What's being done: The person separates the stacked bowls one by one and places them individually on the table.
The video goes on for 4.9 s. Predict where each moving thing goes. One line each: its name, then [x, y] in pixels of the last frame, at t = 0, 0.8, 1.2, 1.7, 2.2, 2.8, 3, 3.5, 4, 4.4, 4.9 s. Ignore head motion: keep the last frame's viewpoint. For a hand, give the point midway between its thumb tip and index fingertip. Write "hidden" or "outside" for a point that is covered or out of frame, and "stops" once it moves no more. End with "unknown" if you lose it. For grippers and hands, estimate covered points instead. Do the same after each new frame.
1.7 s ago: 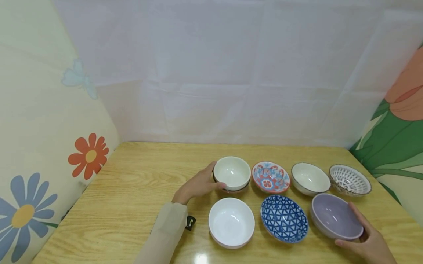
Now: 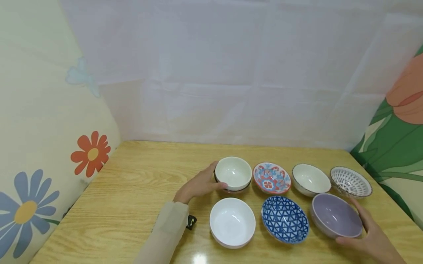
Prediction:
right hand: [337, 212] [320, 190] [302, 178] [277, 174] [258, 172] [247, 167] [241, 168] [232, 172] stops

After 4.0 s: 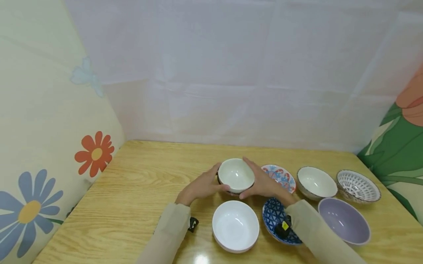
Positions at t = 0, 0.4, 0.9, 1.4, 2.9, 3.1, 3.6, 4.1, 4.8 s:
pale cream ceramic bowl: [237, 175] [236, 175] [236, 174] [238, 171] [273, 168] [280, 168] [298, 171] [315, 176] [342, 185]
right hand: [233, 175] [233, 175] [233, 174] [236, 170] [272, 169] [279, 169] [298, 171] [315, 176] [343, 187]

